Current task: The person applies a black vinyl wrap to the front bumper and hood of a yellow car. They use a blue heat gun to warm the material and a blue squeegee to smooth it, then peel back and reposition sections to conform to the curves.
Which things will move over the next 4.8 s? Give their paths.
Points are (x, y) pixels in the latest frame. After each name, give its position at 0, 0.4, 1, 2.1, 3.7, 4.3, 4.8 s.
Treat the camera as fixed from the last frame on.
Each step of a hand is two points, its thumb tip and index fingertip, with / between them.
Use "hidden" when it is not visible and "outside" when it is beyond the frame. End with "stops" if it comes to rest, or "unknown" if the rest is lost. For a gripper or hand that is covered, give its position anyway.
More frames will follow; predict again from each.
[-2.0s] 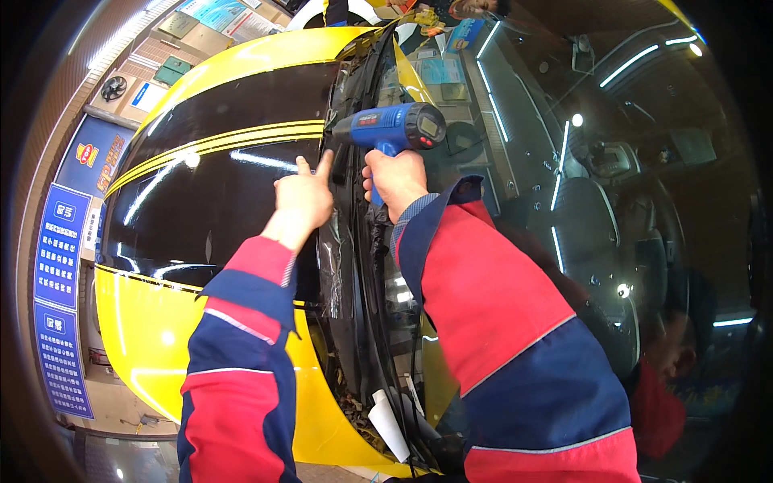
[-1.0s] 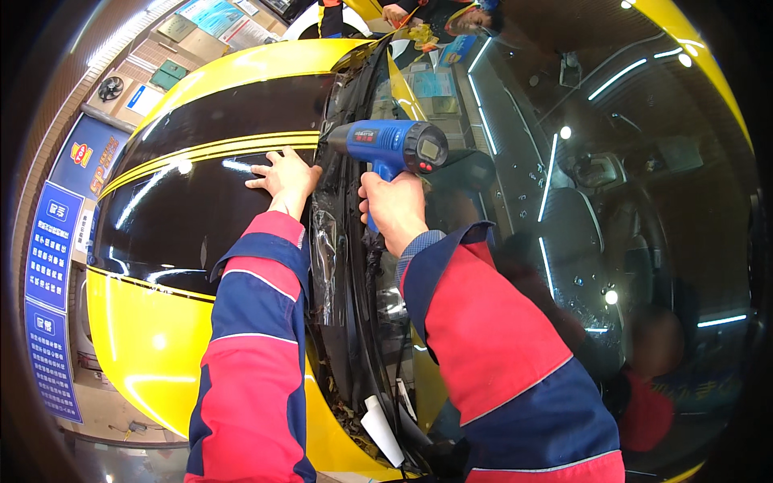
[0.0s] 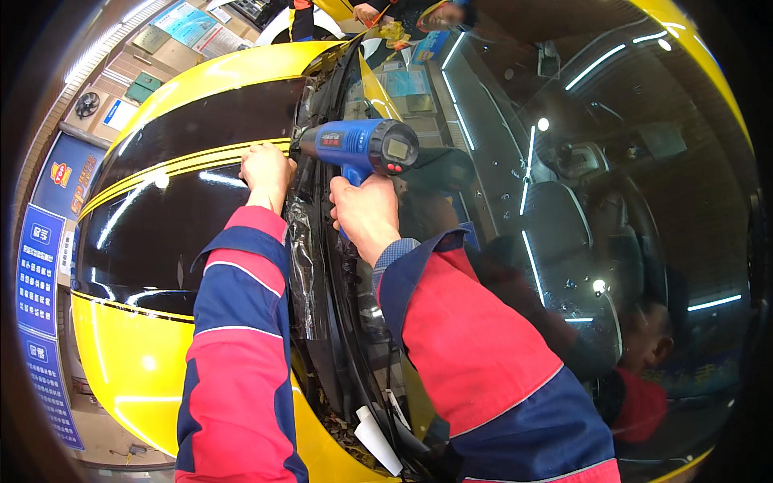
blue heat gun: (356, 145) (357, 144) (351, 180) (348, 198) (341, 204) (335, 184) (334, 227)
left hand: (285, 163)/(264, 153) (290, 155)/(264, 158) (277, 323)/(266, 302) (282, 244)/(253, 211) unknown
right hand: (339, 184)/(345, 191) (338, 182)/(347, 187) (342, 218)/(346, 220) (344, 242)/(349, 247) (348, 257)/(357, 262) (340, 241)/(348, 243) (353, 283)/(364, 284)

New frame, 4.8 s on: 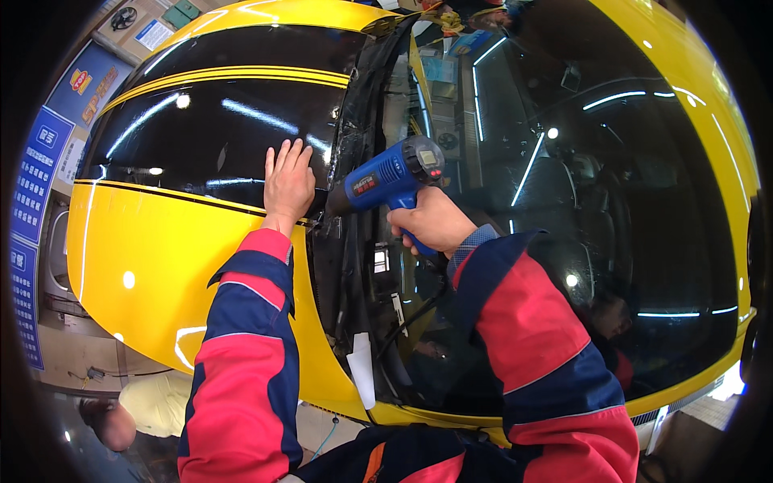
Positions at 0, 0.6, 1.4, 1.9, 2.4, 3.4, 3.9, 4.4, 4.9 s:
blue heat gun: (389, 176) (427, 143) (423, 144) (399, 143) (400, 142) (398, 192) (394, 192) (408, 182) (459, 170)
left hand: (307, 168)/(308, 147) (336, 183)/(315, 151) (280, 191)/(259, 159) (299, 206)/(280, 148) (304, 195)/(289, 148) (310, 201)/(295, 151) (308, 201)/(296, 153) (312, 204)/(297, 156) (319, 179)/(304, 145)
right hand: (393, 219)/(398, 223) (417, 185)/(419, 187) (413, 183)/(414, 189) (390, 189)/(395, 199) (390, 192)/(398, 206) (382, 230)/(382, 236) (382, 234)/(383, 237) (392, 218)/(393, 227) (443, 212)/(443, 219)

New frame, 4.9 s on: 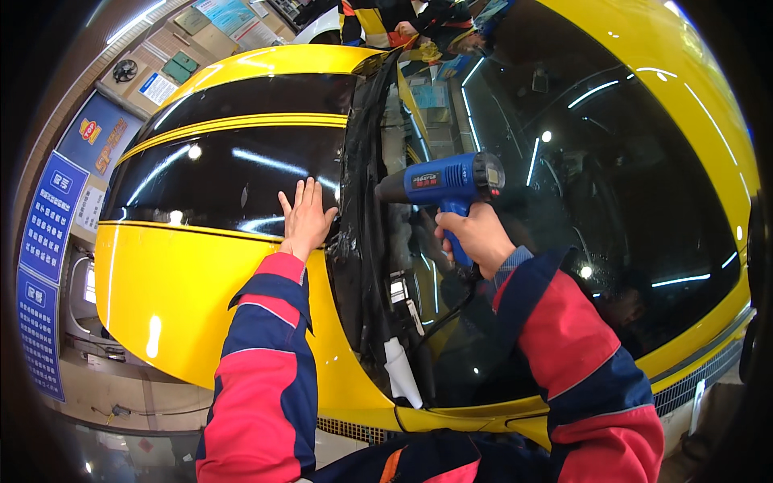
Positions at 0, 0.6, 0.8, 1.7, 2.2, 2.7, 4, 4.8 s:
blue heat gun: (444, 181) (457, 179) (456, 179) (445, 177) (439, 181) (434, 186) (422, 200) (412, 212)
left hand: (332, 211)/(316, 183) (340, 152)/(343, 130) (341, 148)/(345, 127) (335, 253)/(336, 245) (329, 232)/(332, 226) (325, 217)/(331, 221) (326, 245)/(304, 198) (318, 245)/(301, 215)
right hand: (436, 218)/(438, 225) (445, 215)/(446, 217) (447, 215)/(449, 214) (437, 209)/(437, 211) (428, 215)/(429, 218) (423, 221)/(426, 223) (418, 237)/(420, 239) (411, 247)/(414, 246)

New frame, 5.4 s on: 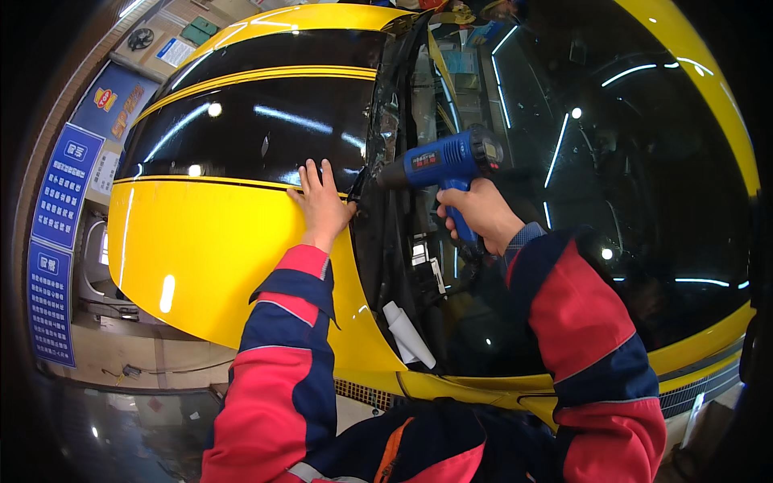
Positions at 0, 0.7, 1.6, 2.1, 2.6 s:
blue heat gun: (443, 162) (396, 180) (505, 338) (574, 398) (584, 374)
curled white backing paper: (408, 336) (408, 336) (319, 379) (434, 261) (407, 10)
left hand: (348, 201)/(324, 163) (430, 359)/(420, 339) (343, 386)/(331, 361) (440, 258)/(445, 259) (490, 299)/(497, 287)
right hand: (439, 197)/(442, 199) (407, 243)/(409, 206) (472, 381)/(476, 368) (528, 422)/(543, 404) (540, 403)/(549, 384)

